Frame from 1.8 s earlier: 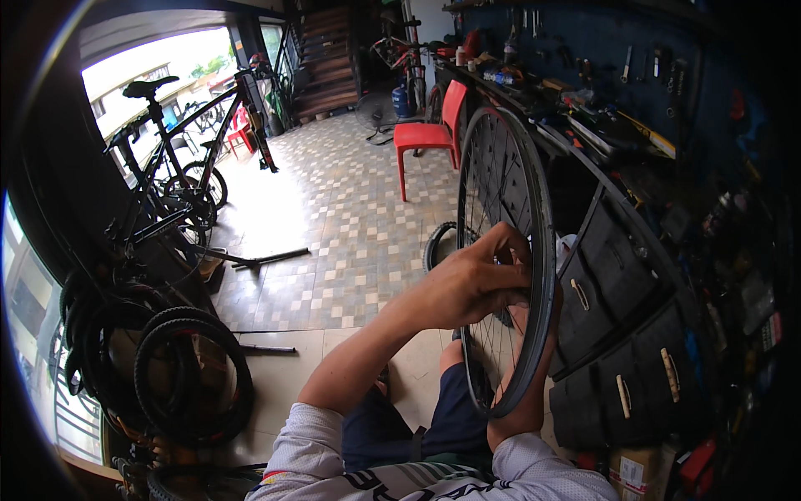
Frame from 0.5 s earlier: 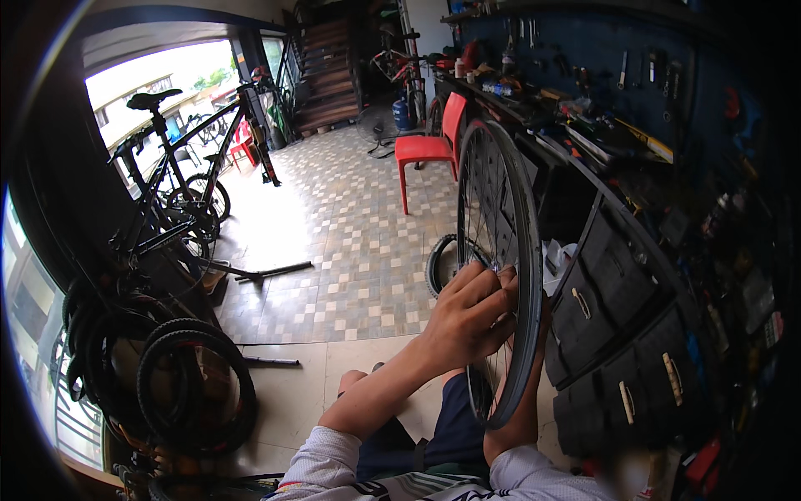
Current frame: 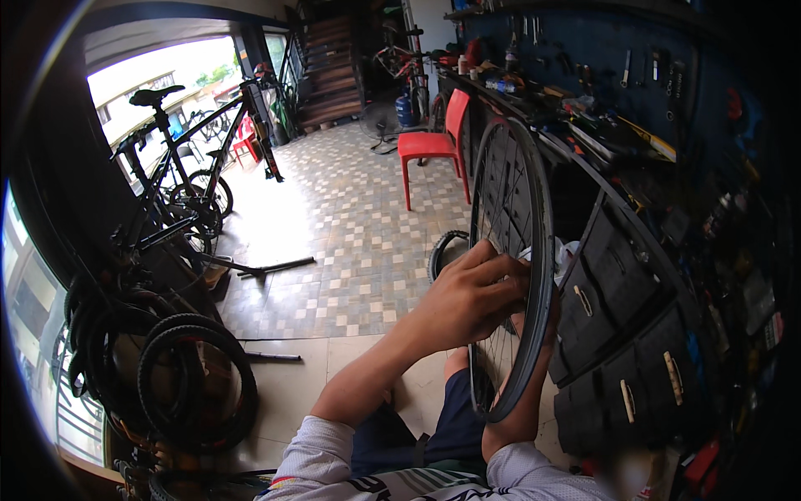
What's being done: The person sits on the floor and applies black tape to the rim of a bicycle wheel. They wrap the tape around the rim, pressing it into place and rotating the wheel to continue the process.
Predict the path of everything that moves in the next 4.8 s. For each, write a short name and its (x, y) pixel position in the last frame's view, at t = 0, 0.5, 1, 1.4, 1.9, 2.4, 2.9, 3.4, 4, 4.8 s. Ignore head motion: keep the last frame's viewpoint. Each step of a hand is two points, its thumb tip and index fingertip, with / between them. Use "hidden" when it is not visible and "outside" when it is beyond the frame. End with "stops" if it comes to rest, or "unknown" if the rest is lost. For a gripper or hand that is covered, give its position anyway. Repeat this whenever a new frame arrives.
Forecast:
black spoked bicycle wheel: (511, 267) (510, 268) (504, 268) (510, 268) (515, 267) (509, 259) (496, 263) (487, 259) (492, 261) (503, 263)
left hand: (514, 306)/(526, 286) (510, 308)/(526, 287) (511, 311)/(523, 294) (515, 316)/(523, 293) (519, 318)/(523, 298) (514, 326)/(507, 270) (455, 310)/(463, 253) (438, 291)/(449, 241) (448, 298)/(457, 242) (462, 305)/(471, 243)
right hand: (538, 277)/(515, 271) (532, 277)/(509, 268) (522, 278)/(502, 273) (522, 285)/(503, 278) (540, 283)/(525, 259) (526, 263)/(510, 256) (491, 248)/(491, 248) (454, 258)/(469, 242) (461, 259)/(475, 238) (502, 246)/(506, 240)

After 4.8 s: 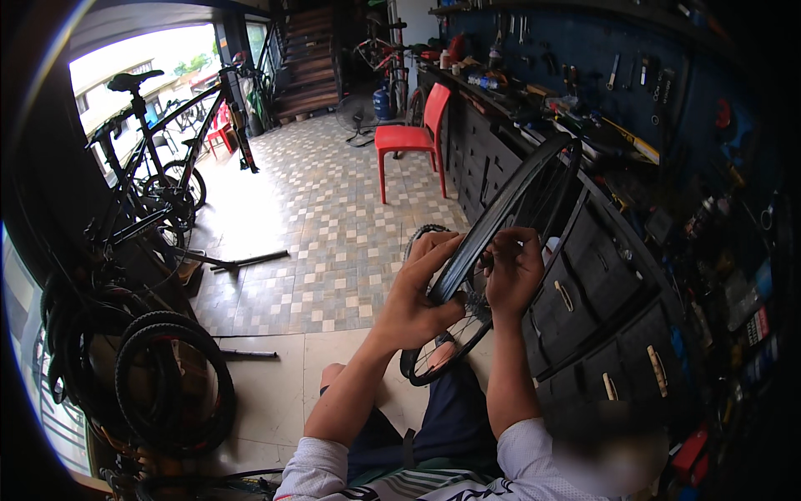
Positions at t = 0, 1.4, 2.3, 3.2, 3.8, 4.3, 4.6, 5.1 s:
black spoked bicycle wheel: (493, 258) (489, 259) (492, 260) (506, 259) (528, 273) (504, 260) (487, 259) (488, 260)
left hand: (452, 302)/(463, 238) (449, 305)/(457, 241) (415, 330)/(437, 264) (433, 363)/(447, 310) (427, 355)/(420, 272) (436, 314)/(450, 266) (419, 324)/(428, 274) (428, 312)/(438, 261)
right hand: (491, 241)/(495, 235) (476, 254)/(487, 236) (496, 218)/(490, 211) (492, 254)/(491, 237) (489, 267)/(486, 252) (476, 274)/(472, 256) (458, 279)/(453, 267) (471, 262)/(474, 245)

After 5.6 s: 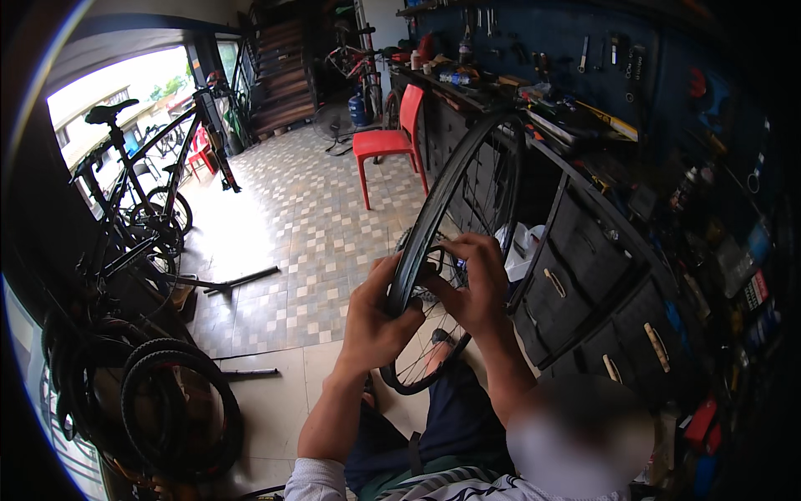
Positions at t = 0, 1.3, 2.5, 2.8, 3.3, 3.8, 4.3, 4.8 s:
black spoked bicycle wheel: (454, 254) (467, 260) (472, 255) (471, 256) (468, 257) (456, 255) (458, 255) (466, 257)
left hand: (414, 308)/(415, 254) (418, 328)/(429, 267) (415, 319)/(421, 257) (419, 319)/(427, 254) (423, 320)/(428, 257) (412, 314)/(413, 257) (416, 324)/(421, 262) (427, 331)/(435, 268)
right hand: (420, 276)/(445, 244) (440, 250)/(437, 279) (432, 287)/(444, 254) (437, 281)/(445, 258) (443, 273)/(442, 256) (429, 274)/(441, 244) (438, 279)/(432, 256) (445, 247)/(437, 274)

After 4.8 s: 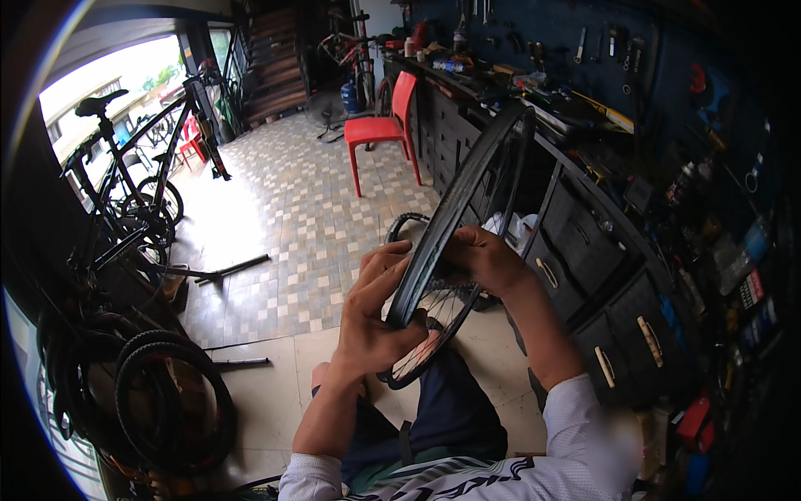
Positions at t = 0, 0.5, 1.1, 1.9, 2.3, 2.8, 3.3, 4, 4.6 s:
black spoked bicycle wheel: (458, 244) (452, 247) (467, 245) (469, 243) (478, 247) (488, 251) (496, 250) (483, 245) (487, 250)
left hand: (417, 321)/(425, 255) (412, 324)/(424, 258) (421, 317)/(426, 262) (416, 310)/(424, 258) (421, 324)/(433, 261) (447, 338)/(455, 274) (430, 322)/(446, 265) (418, 319)/(425, 266) (449, 340)/(453, 275)
right hand: (436, 235)/(428, 262) (430, 270)/(434, 246) (450, 247)/(433, 272) (444, 271)/(457, 242) (449, 287)/(440, 261) (447, 250)/(450, 286) (446, 286)/(459, 265) (442, 280)/(449, 253) (447, 251)/(441, 291)

